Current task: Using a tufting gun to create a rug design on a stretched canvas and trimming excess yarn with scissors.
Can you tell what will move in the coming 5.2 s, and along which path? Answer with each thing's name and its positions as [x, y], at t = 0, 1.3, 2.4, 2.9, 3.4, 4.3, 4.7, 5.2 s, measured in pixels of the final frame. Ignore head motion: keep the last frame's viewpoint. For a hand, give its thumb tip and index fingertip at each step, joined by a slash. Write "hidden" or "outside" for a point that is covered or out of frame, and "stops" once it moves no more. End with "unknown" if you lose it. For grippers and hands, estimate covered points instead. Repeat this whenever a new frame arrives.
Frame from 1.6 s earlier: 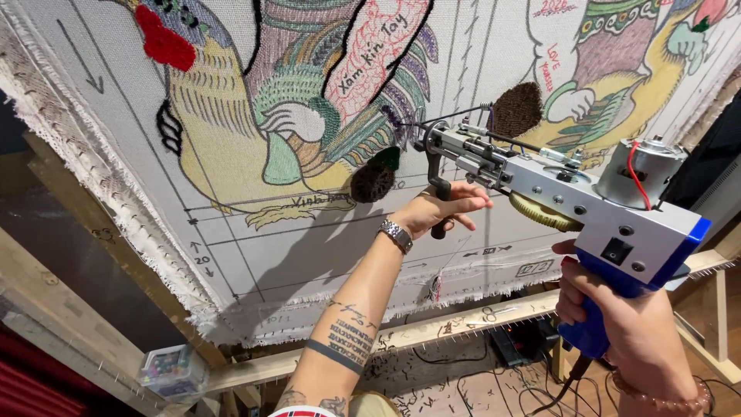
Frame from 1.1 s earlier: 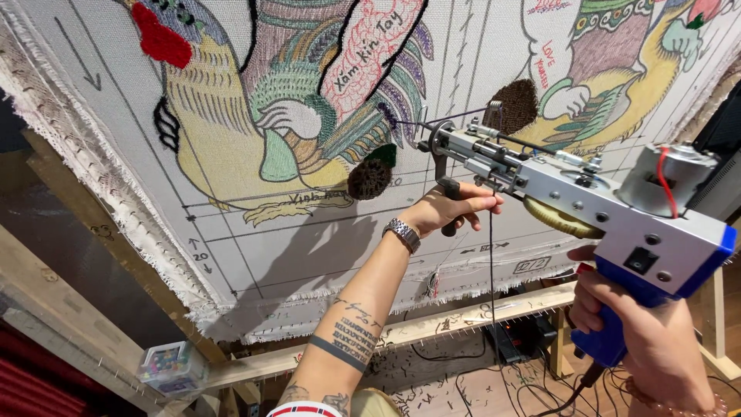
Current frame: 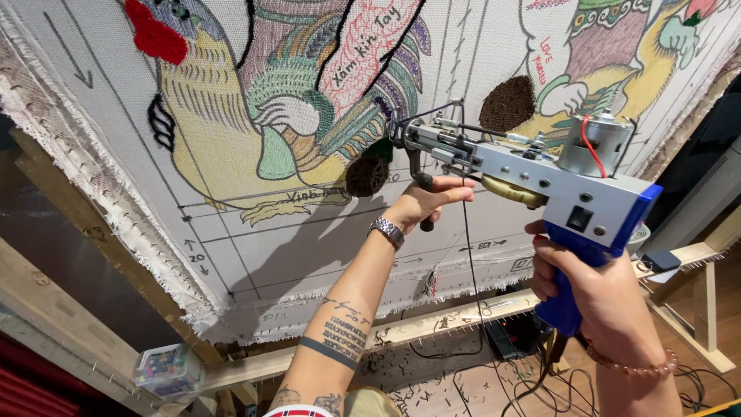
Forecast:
blue and silver tufting gun: [553, 185] [485, 175] [610, 207] [625, 219] [613, 223] [578, 222] [574, 222] [551, 212]
left hand: [468, 192]/[476, 186] [427, 160]/[421, 152] [485, 198]/[496, 187] [399, 124]/[411, 127] [417, 147]/[408, 139] [473, 218]/[474, 220] [468, 225]/[459, 230] [459, 216]/[455, 214]
right hand: [539, 244]/[529, 232] [475, 217]/[487, 182] [590, 264]/[576, 241] [615, 283]/[590, 260] [602, 289]/[586, 268] [569, 284]/[551, 261] [563, 287]/[548, 263] [536, 275]/[523, 258]

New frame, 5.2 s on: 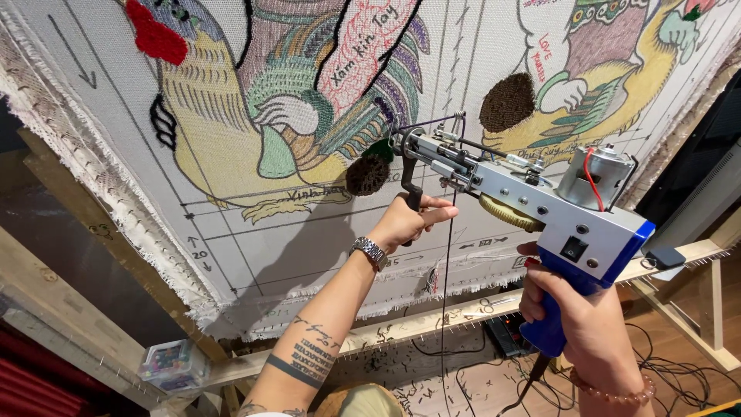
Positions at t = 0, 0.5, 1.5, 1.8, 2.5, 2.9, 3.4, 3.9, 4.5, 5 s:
blue and silver tufting gun: [546, 206] [512, 197] [468, 175] [485, 185] [588, 223] [556, 212] [533, 200] [480, 183] [469, 181] [503, 189]
left hand: [456, 211]/[453, 209] [439, 196]/[437, 196] [421, 165]/[398, 172] [431, 174]/[434, 171] [483, 213]/[494, 206] [467, 211]/[474, 207] [456, 207]/[463, 204] [431, 176]/[433, 177] [424, 168]/[428, 169] [444, 181]/[443, 179]
right hand: [530, 269]/[518, 252] [488, 256]/[491, 247] [433, 220]/[438, 218] [455, 232]/[453, 221] [569, 285]/[553, 264] [543, 276]/[534, 254] [523, 262]/[514, 243] [465, 238]/[467, 228] [455, 222]/[456, 218] [481, 239]/[484, 222]

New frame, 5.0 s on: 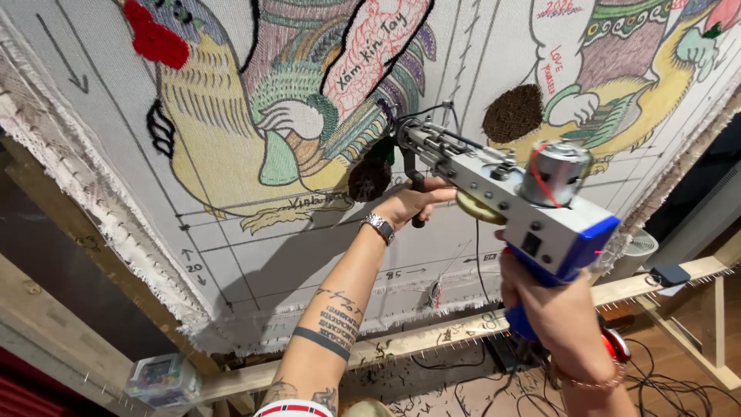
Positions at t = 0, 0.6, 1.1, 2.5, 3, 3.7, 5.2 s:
blue and silver tufting gun: [519, 206] [594, 236] [600, 245] [586, 262] [587, 281] [579, 257] [491, 204]
left hand: [453, 195]/[451, 191] [477, 220]/[485, 211] [416, 136]/[421, 142] [484, 248]/[491, 239] [491, 266]/[486, 272] [480, 241]/[480, 236] [440, 190]/[441, 192]
right hand: [499, 262]/[501, 242] [582, 301]/[564, 275] [583, 311]/[567, 283] [580, 332]/[574, 321] [580, 342]/[570, 321] [563, 321]/[546, 298] [468, 251]/[471, 246]

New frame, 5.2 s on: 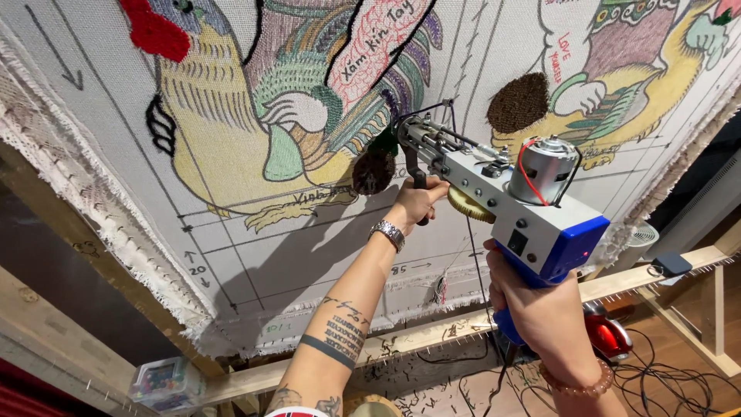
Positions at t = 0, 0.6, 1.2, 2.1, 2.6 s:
blue and silver tufting gun: [507, 203] [510, 203] [591, 229] [593, 279] [466, 335]
left hand: [450, 188]/[451, 190] [451, 179]/[450, 184] [482, 214]/[487, 210] [473, 286]/[491, 278] [376, 349]/[381, 386]
right hand: [489, 255]/[492, 249] [490, 250]/[496, 249] [579, 289]/[568, 263] [629, 336]/[606, 327] [561, 298]/[519, 280]

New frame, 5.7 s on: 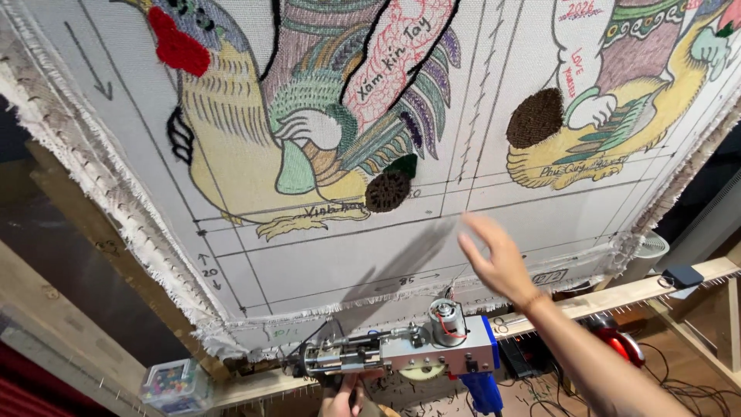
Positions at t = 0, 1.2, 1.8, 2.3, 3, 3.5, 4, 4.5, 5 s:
blue and silver tufting gun: [419, 350] [553, 307] [403, 259] [345, 243] [441, 330] [465, 357] [449, 324] [437, 317] [434, 302]
left hand: [350, 367]/[381, 370] [469, 315]/[478, 330] [345, 289]/[348, 295] [303, 292]/[312, 283] [377, 343]/[389, 350] [396, 355]/[395, 388] [389, 331]/[398, 346] [382, 324]/[381, 339] [376, 325]/[381, 341]
right hand: [461, 240]/[459, 218] [551, 374]/[519, 331] unknown

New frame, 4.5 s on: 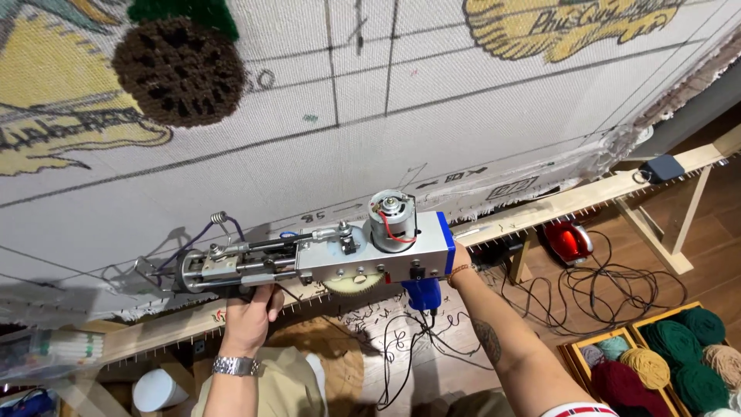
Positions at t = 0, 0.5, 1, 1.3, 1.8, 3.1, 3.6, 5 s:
blue and silver tufting gun: [353, 257] [345, 239] [326, 282] [320, 300] [313, 283] [313, 280] [316, 282] [321, 278]
left hand: [267, 276]/[263, 300] [257, 280]/[264, 303] [223, 303]/[252, 314] [222, 313]/[241, 325] [213, 307]/[240, 313] [214, 305]/[230, 322] [214, 306]/[238, 315] [221, 305]/[240, 310]
right hand: [425, 257]/[423, 253] [441, 243]/[428, 229] outside unknown

